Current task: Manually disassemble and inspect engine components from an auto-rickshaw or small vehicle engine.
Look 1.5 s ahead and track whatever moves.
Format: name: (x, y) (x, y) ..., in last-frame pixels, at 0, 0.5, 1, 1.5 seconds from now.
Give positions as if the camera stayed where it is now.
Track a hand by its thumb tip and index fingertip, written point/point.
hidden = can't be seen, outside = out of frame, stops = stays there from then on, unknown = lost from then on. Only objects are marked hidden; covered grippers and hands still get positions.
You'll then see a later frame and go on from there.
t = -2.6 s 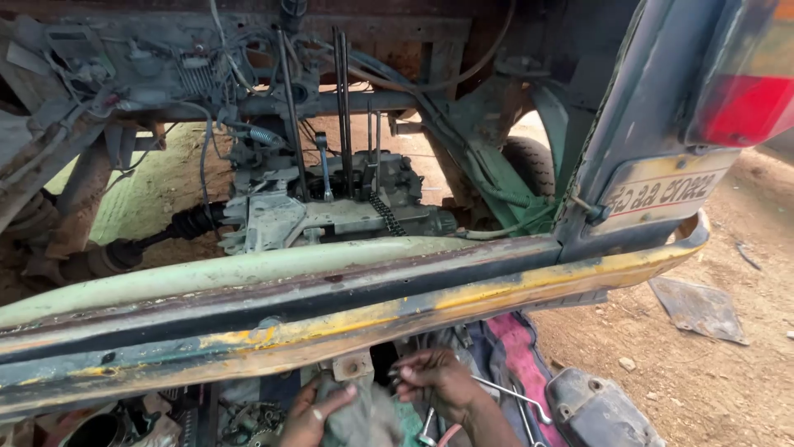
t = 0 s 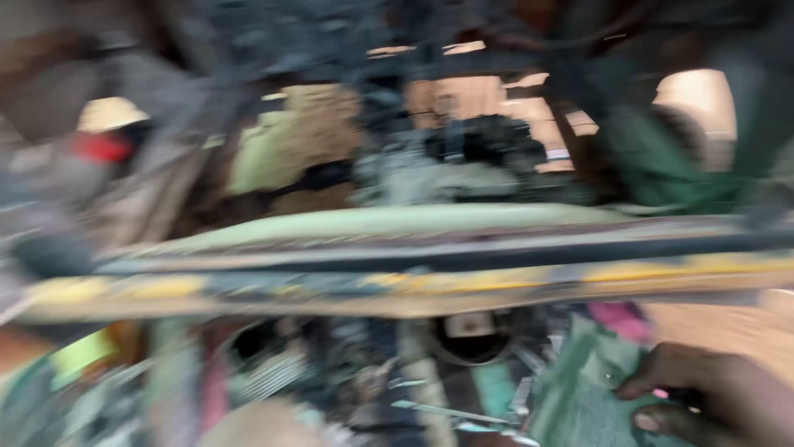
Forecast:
grey-green engine shroud: (593, 391) outside hidden hidden
right hand: (646, 425)/(627, 398) (122, 434)/(91, 423) unknown

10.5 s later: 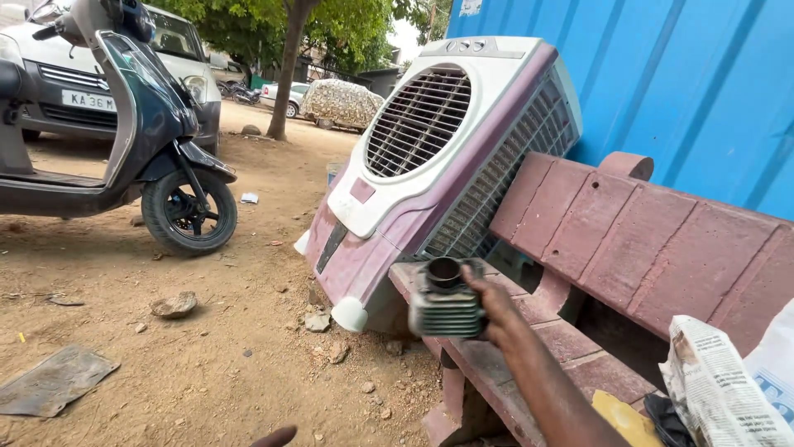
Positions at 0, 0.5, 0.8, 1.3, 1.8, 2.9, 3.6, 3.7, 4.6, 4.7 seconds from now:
finned cylinder barrel: (447, 300) (490, 298) (486, 303) hidden hidden hidden hidden hidden hidden hidden
right hand: (466, 274)/(457, 289) (511, 271)/(504, 289) (513, 274)/(518, 291) outside unknown

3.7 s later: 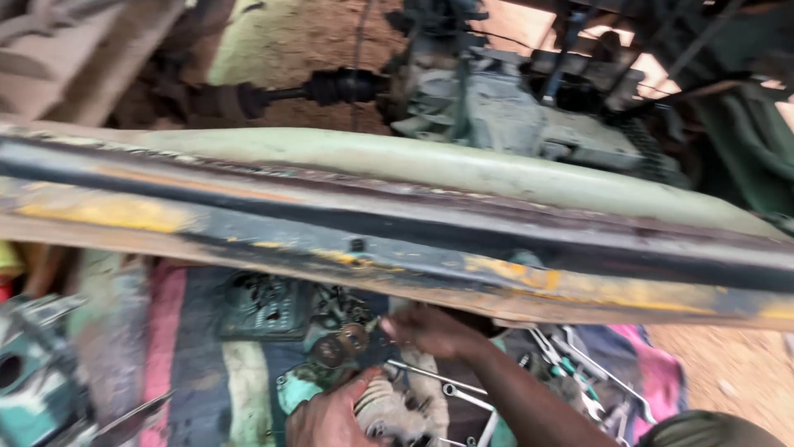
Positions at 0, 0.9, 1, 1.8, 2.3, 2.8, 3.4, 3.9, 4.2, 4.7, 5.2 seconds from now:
grey rag: (554, 405) (554, 405) (554, 405) (554, 405) (536, 395) (626, 398) stops
aluminium cylinder head: (391, 415) (411, 414) (411, 414) (458, 444) (432, 432) (408, 401) (415, 401) (418, 403) (416, 403) (408, 404) (415, 410)
chrome ratchet wrench: hidden hidden hidden hidden hidden (516, 366) (475, 358) (437, 355) (430, 356) (427, 354) (431, 363)
left hand: (382, 441)/(374, 367) (403, 427)/(387, 358) (404, 427)/(384, 359) outside/(434, 377) (400, 410)/(418, 382) (386, 388)/(376, 354) (399, 393)/(378, 350) (402, 388)/(389, 365) (400, 391)/(389, 365) (393, 389)/(387, 367) (393, 398)/(391, 373)
right hand: (387, 324)/(389, 327) (446, 424)/(439, 365) (444, 424)/(438, 366) (472, 418)/(459, 393) (542, 401)/(534, 376) (516, 386)/(527, 372) (480, 373)/(470, 346) (432, 365)/(433, 343) (424, 356)/(430, 345) (422, 366)/(431, 357) (432, 377)/(421, 347)

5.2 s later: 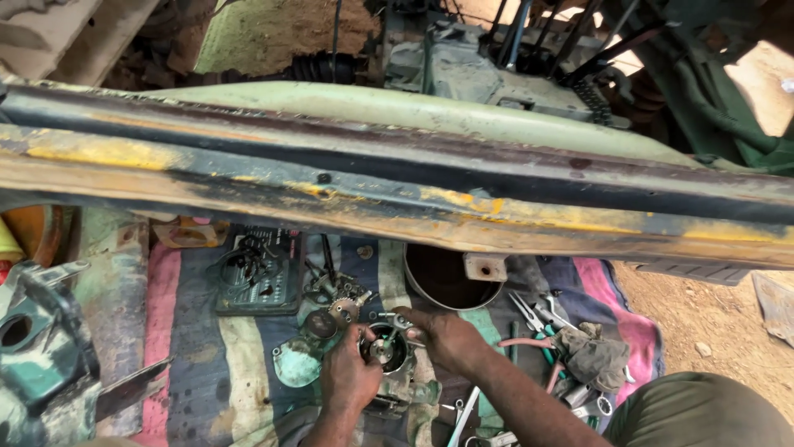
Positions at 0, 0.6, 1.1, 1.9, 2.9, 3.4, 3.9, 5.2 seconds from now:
left hand: (370, 357)/(368, 335) (376, 357)/(370, 328) (377, 352)/(360, 322) (376, 348)/(364, 322) (408, 348)/(405, 337) (405, 342)/(405, 331) (402, 344)/(403, 332) (409, 347)/(404, 336)
right hand: (404, 333)/(395, 308) (393, 333)/(395, 305) (397, 333)/(405, 297) (387, 332)/(422, 333) (425, 339)/(414, 320) (427, 344)/(420, 320) (421, 341)/(423, 324) (426, 341)/(415, 331)

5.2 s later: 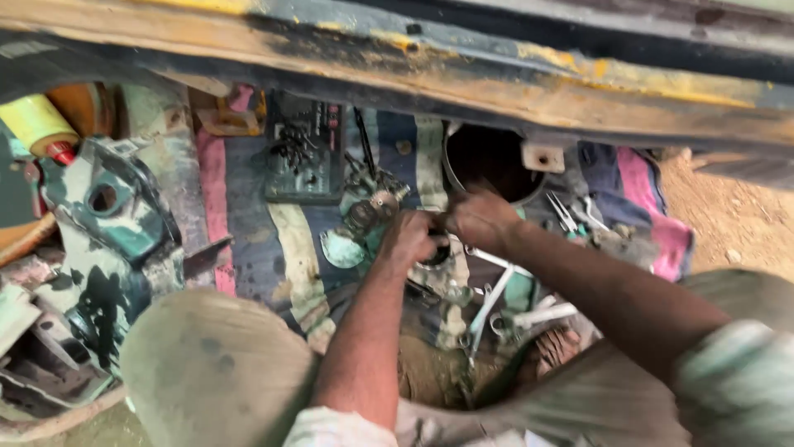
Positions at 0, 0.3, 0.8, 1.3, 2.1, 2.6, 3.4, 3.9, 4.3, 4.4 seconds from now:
right hand: (465, 236)/(455, 225) (460, 239)/(458, 227) (458, 221)/(447, 215) (464, 239)/(457, 227) (462, 234)/(454, 227) (458, 247)/(460, 228) (466, 235)/(452, 227) (456, 235)/(451, 225) (454, 244)/(463, 234) (456, 245)/(464, 237)

